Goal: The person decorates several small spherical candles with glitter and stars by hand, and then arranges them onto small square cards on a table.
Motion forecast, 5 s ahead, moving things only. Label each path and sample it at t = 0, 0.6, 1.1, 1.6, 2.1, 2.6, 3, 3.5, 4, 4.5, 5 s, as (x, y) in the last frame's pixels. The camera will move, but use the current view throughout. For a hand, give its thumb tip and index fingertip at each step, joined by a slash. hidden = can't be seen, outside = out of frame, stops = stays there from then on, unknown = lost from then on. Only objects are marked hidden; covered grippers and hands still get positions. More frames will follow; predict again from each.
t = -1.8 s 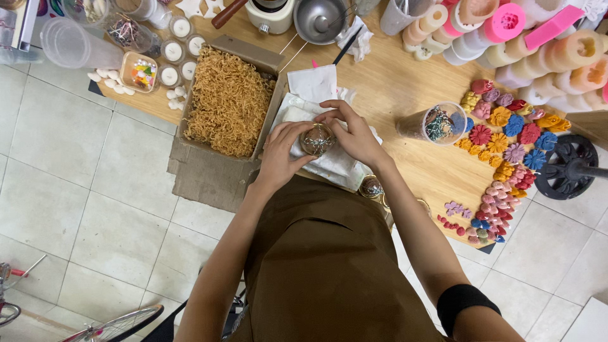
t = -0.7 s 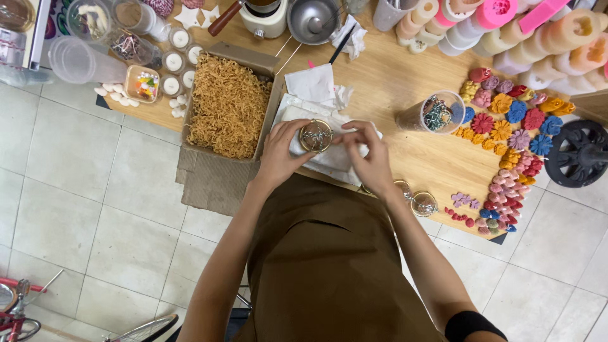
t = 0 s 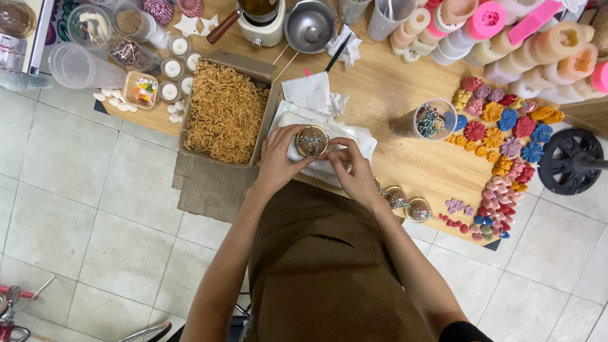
round gold candle tin tied with twine: (312, 142) (306, 143) (307, 143) (310, 140) (313, 142) (314, 144) (315, 144) (314, 145) (312, 143) (304, 148) (117, 180)
left hand: (312, 161)/(303, 125) (309, 162)/(303, 128) (311, 162)/(304, 127) (312, 163)/(302, 125) (311, 163)/(308, 129) (311, 163)/(309, 130) (311, 164)/(310, 132) (310, 165)/(307, 134) (307, 163)/(302, 134) (304, 173)/(291, 136) (118, 202)/(80, 169)
right hand: (332, 156)/(332, 141) (319, 146)/(315, 136) (316, 146)/(312, 136) (325, 158)/(319, 125) (322, 159)/(321, 128) (319, 162)/(323, 129) (321, 169)/(318, 127) (319, 175)/(317, 127) (324, 172)/(313, 122) (319, 169)/(300, 123) (137, 202)/(82, 154)

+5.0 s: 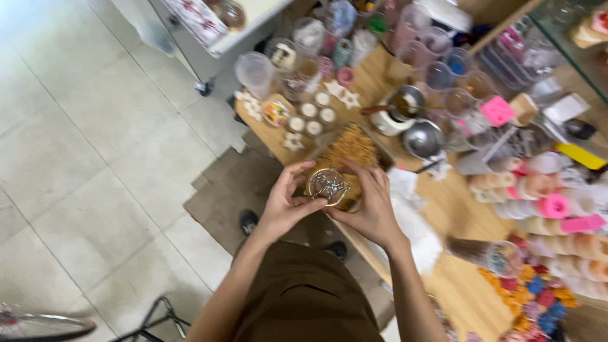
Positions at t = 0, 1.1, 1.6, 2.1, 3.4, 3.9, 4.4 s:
round gold candle tin tied with twine: (326, 187) (118, 2) outside outside outside stops
round gold candle tin tied with twine: hidden (239, 34) (239, 34) (239, 34) outside (228, 9) (235, 13)
left hand: (323, 203)/(313, 164) outside outside outside outside outside outside
right hand: (331, 212)/(342, 160) (121, 21)/outside outside outside outside (231, 16)/(246, 7) (229, 16)/(242, 14)

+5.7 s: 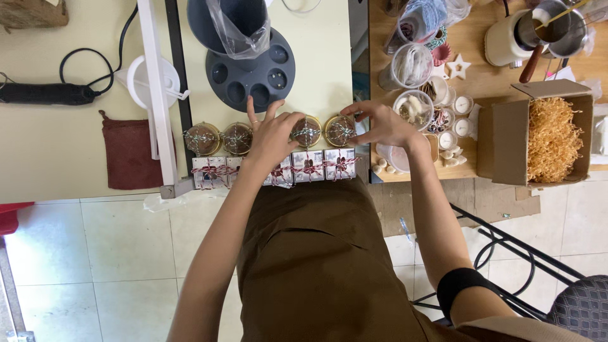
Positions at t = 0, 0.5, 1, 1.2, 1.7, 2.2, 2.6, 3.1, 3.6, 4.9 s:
round gold candle tin tied with twine: (202, 139) (202, 139) (202, 139) (202, 139) (202, 139) (213, 137) (220, 135) (226, 132) (232, 133) (247, 132)
round gold candle tin tied with twine: (237, 139) (237, 139) (237, 139) (237, 139) (237, 139) (237, 139) (244, 135) (251, 135) (259, 135) (269, 135)
round gold candle tin tied with twine: hidden hidden hidden (276, 137) (275, 136) (268, 138) hidden hidden hidden (249, 145)
round gold candle tin tied with twine: (306, 131) (306, 132) (305, 135) (305, 135) (311, 132) (323, 133) (330, 133) stops
round gold candle tin tied with twine: (340, 130) (343, 131) (346, 131) (355, 134) stops
tall dark gray cup with plastic film: (229, 26) (229, 26) (229, 26) (229, 26) (229, 26) (229, 26) (229, 26) (229, 26) (229, 26) (250, 16)
left hand: (299, 145)/(304, 118) (302, 150)/(305, 119) (304, 153)/(307, 112) (274, 154)/(276, 116) (271, 154)/(274, 123) (226, 150)/(226, 120) (190, 128)/(194, 118) (198, 145)/(196, 129) (200, 148)/(193, 131) (152, 182)/(149, 155)
right hand: (350, 147)/(341, 113) (349, 149)/(343, 115) (347, 150)/(343, 113) (344, 134)/(350, 101) (307, 149)/(302, 121) (264, 140)/(260, 119) (239, 152)/(227, 123) (240, 153)/(229, 125) (241, 155)/(230, 127) (232, 65)/(246, 24)

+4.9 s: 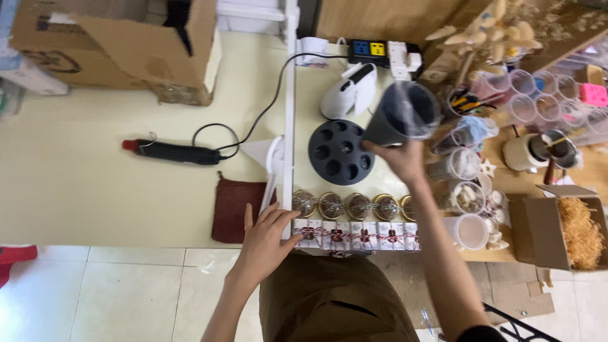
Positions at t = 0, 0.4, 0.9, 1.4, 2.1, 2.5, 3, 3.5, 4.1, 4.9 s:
tall dark gray cup with plastic film: (401, 116) (367, 117) (370, 115) (365, 117) (240, 165) (80, 224) (68, 210) (53, 217) hidden hidden
round dark gray mold tray: (341, 152) (341, 152) (337, 148) (338, 148) (228, 199) (129, 241) (124, 220) (124, 227) hidden hidden
left hand: (301, 235)/(297, 212) (331, 216)/(326, 195) (330, 168)/(317, 136) (325, 158)/(319, 133) (225, 224)/(195, 191) (130, 265)/(91, 249) (126, 245)/(89, 228) (195, 270)/(194, 269) outside/(407, 336) (581, 338)/(571, 326)
right hand: (366, 145)/(380, 119) (343, 146)/(355, 119) (344, 145)/(351, 126) (353, 168)/(365, 137) (262, 214)/(253, 177) (159, 244)/(144, 213) (158, 223)/(144, 191) (355, 216)/(359, 207) outside (600, 341)/outside

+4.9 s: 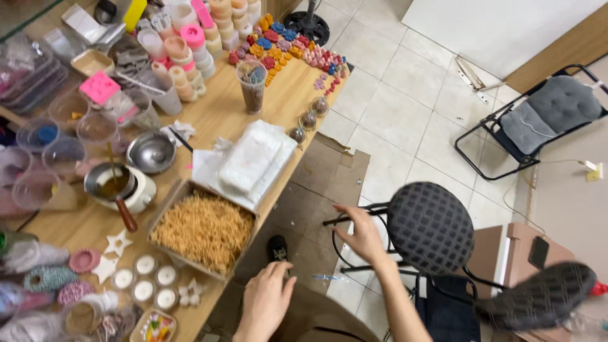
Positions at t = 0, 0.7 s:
left hand: (292, 276)/(287, 265) (298, 127)/(296, 125)
right hand: (336, 229)/(337, 206) (335, 146)/(316, 129)

